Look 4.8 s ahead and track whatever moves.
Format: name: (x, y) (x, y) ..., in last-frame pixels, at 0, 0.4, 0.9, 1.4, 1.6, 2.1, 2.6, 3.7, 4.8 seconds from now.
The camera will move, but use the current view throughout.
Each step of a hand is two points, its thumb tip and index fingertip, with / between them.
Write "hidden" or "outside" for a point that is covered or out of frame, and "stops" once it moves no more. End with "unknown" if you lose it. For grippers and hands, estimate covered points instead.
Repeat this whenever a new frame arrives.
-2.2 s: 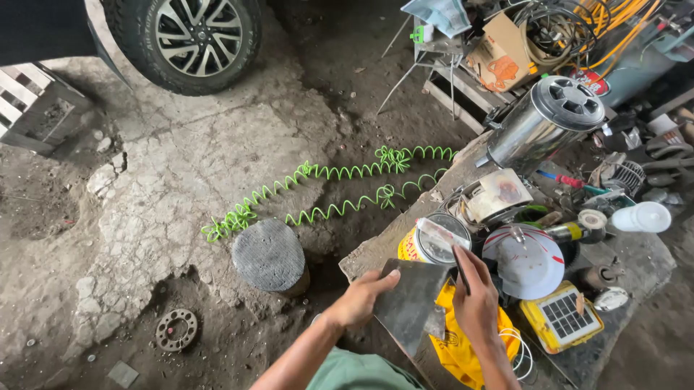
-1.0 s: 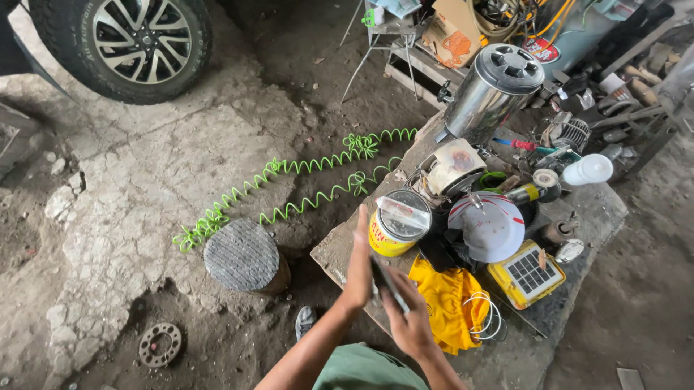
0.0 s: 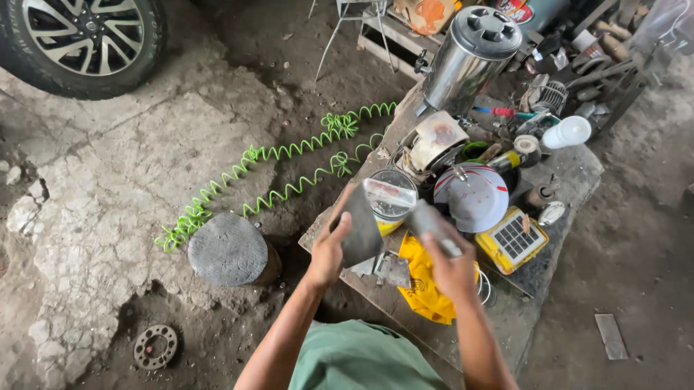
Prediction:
large dark metal mixing plate: (359, 227) (376, 228) (381, 277) (344, 271) (331, 277) (302, 289) (325, 261) (350, 238) (339, 238)
small metal putty scraper: (432, 227) (394, 262) (461, 209) (429, 241) (404, 229) (368, 258) (383, 235) (465, 269) (416, 213)
white hardener tube: (389, 193) (389, 193) (389, 193) (389, 193) (389, 193) (344, 219) (359, 245) stops
round metal can lid: (389, 195) (389, 195) (389, 195) (389, 195) (389, 195) (389, 195) (393, 189) (430, 249) (418, 279)
left hand: (347, 214)/(353, 188) (366, 215)/(385, 191) (390, 254)/(403, 246) (343, 255)/(344, 240) (302, 304)/(304, 297) (304, 281)/(312, 273) (317, 243)/(317, 233) (343, 236)/(346, 231) (336, 235)/(328, 230)
right hand: (427, 240)/(428, 224) (392, 264)/(382, 236) (461, 220)/(454, 220) (434, 242)/(436, 222) (416, 213)/(415, 218) (344, 236)/(356, 232) (370, 200)/(373, 189) (444, 244)/(445, 242) (414, 217)/(416, 210)

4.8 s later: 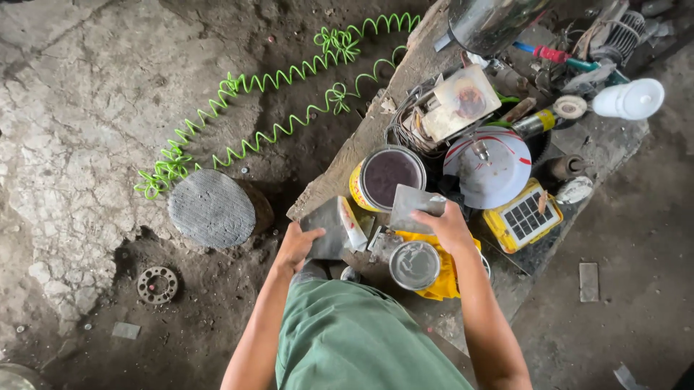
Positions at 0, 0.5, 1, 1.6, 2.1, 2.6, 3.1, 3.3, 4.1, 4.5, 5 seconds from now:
large dark metal mixing plate: (326, 229) (316, 227) (277, 229) hidden hidden hidden hidden (331, 208) (363, 168) (361, 183) (339, 164)
small metal putty scraper: (416, 209) (400, 194) (441, 300) (407, 179) (395, 177) (386, 177) (376, 178) (384, 174) (398, 201) (393, 189) (398, 180)
left hand: (323, 228)/(314, 217) (316, 229)/(307, 214) (278, 230)/(269, 217) (333, 219)/(347, 205) (352, 213)/(368, 210) (348, 212)/(352, 214) (342, 213)/(353, 208) (319, 218)/(337, 205) (352, 166)/(360, 163) (350, 181)/(358, 176) (321, 162)/(325, 162)
right hand: (414, 216)/(417, 204) (399, 202)/(406, 197) (446, 306)/(442, 294) (407, 183)/(416, 178) (388, 184)/(397, 178) (376, 180)/(384, 177) (387, 186)/(384, 183) (398, 185)/(393, 178) (424, 222)/(398, 190) (411, 212)/(399, 174) (400, 194)/(404, 185)

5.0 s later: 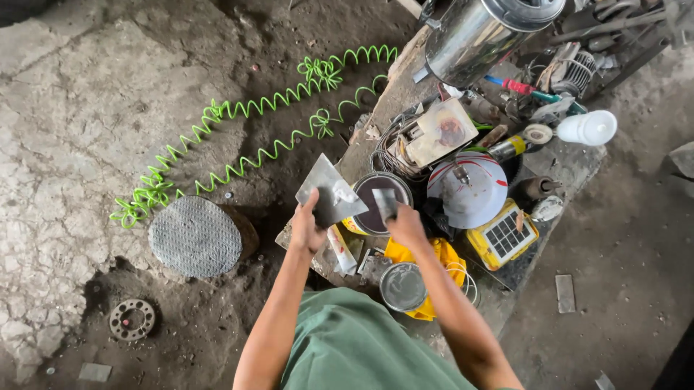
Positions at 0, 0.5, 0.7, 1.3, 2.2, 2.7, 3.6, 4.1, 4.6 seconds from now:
large dark metal mixing plate: (331, 192) (350, 216) (351, 212) (325, 206) (370, 219) (343, 223) (373, 238) (367, 242) (356, 242)
small metal putty scraper: (386, 205) (390, 203) (391, 202) (397, 199) (399, 218) (429, 213) (386, 270) (408, 274) (446, 229)
left hand: (313, 190)/(316, 190) (336, 212)/(342, 211) (336, 208)/(340, 205) (322, 208)/(324, 203) (356, 216)/(365, 214) (333, 223)/(337, 217) (374, 240)/(371, 207) (357, 235)/(365, 229) (342, 231)/(347, 230)
right hand: (388, 219)/(392, 209) (355, 212)/(362, 208) (356, 219)/(354, 214) (411, 212)/(404, 197) (419, 243)/(403, 205) (439, 233)/(446, 211) (392, 289)/(371, 271) (403, 281)/(402, 270) (435, 247)/(441, 220)

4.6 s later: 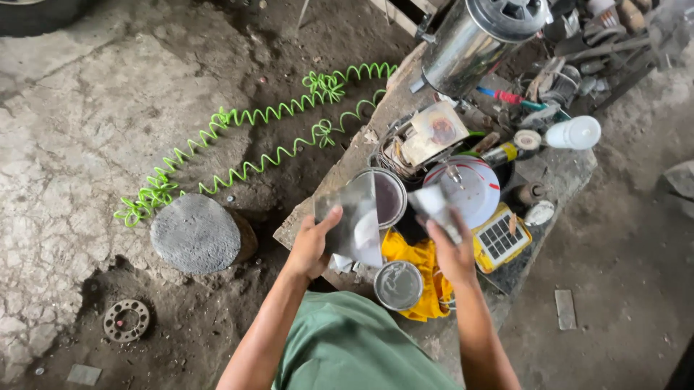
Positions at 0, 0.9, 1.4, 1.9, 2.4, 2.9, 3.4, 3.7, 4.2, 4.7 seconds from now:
large dark metal mixing plate: (350, 220) (323, 273) (300, 258) (276, 249) (251, 255) (304, 216) (330, 221) (337, 227) (339, 225) (341, 213)
small metal putty scraper: (436, 211) (321, 223) (295, 211) (269, 199) (238, 205) (292, 169) (310, 168) (320, 169) (324, 168) (331, 159)
white hardener tube: (340, 261) (340, 261) (340, 261) (340, 261) (336, 246) (369, 187) (398, 191) (400, 196) (399, 194) (418, 179)
round metal can lid: (398, 285) (391, 281) (400, 202) (379, 197) stops
left hand: (337, 208)/(342, 210) (307, 267)/(315, 265) (281, 256)/(287, 255) (258, 246)/(266, 246) (232, 252)/(242, 248) (291, 212)/(302, 211) (320, 216)/(330, 211) (331, 222)/(339, 228) (335, 221)/(337, 238) (337, 210)/(342, 217)
right hand: (426, 229)/(431, 203) (411, 295)/(417, 294) (393, 236)/(397, 233) (351, 231)/(350, 222) (324, 239)/(327, 215) (349, 200)/(345, 178) (370, 201)/(374, 195) (373, 201)/(376, 200) (367, 199)/(372, 197) (380, 183)/(380, 184)

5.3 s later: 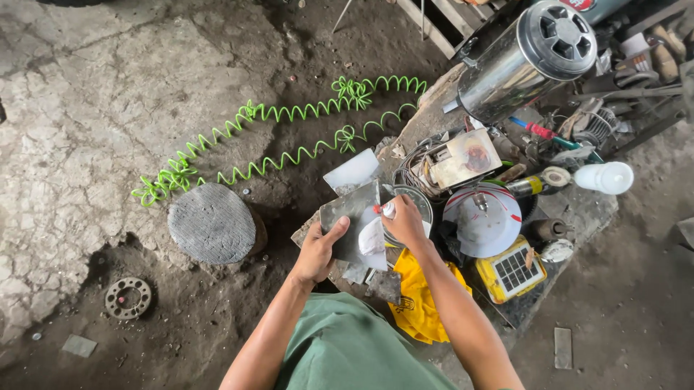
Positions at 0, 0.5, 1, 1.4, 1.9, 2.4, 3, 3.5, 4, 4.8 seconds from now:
large dark metal mixing plate: (355, 225) (352, 244) (338, 260) (335, 243) (336, 225) (344, 226) (342, 221) (334, 221) (339, 243) (351, 346)
small metal putty scraper: (352, 173) (352, 187) (327, 211) (317, 199) (309, 185) (312, 184) (309, 183) (305, 180) (320, 194) (409, 292)
white hardener tube: (391, 210) (395, 207) (384, 210) (394, 232) (397, 248) (405, 240) (433, 240) (420, 235) (409, 221) (408, 229)
left hand: (344, 219)/(355, 218) (342, 238)/(353, 231) (327, 257)/(335, 255) (323, 243)/(330, 237) (321, 229)/(328, 227) (341, 234)/(350, 242) (337, 229)/(343, 234) (325, 225)/(331, 219) (326, 247)/(333, 240) (337, 347)/(348, 341)
right hand: (382, 214)/(391, 204) (386, 212)/(390, 196) (377, 216)/(384, 201) (375, 239)/(389, 228) (379, 243)/(393, 247) (389, 234)/(395, 239) (393, 231)/(394, 230) (389, 236)/(393, 225) (380, 227)/(385, 200) (441, 281)/(409, 266)

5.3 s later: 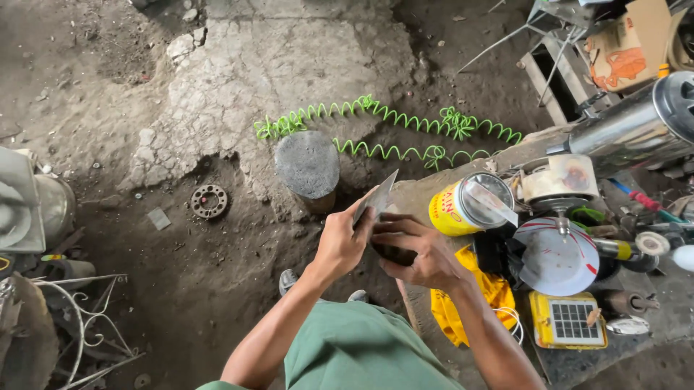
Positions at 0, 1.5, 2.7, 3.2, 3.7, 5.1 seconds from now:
large dark metal mixing plate: (376, 202) (273, 191) (290, 169) (279, 194) (277, 187) (210, 216)
small metal putty scraper: (393, 245) (296, 229) (313, 224) (313, 209) (301, 192) (259, 213)
left hand: (374, 210)/(376, 186) (266, 188)/(266, 167) (286, 176)/(286, 144) (261, 185)/(271, 177) (269, 184)/(270, 162) (218, 219)/(188, 198)
right hand: (386, 265)/(376, 239) (297, 254)/(283, 231) (307, 245)/(295, 220) (305, 245)/(296, 212) (300, 224)/(291, 198) (276, 234)/(243, 228)

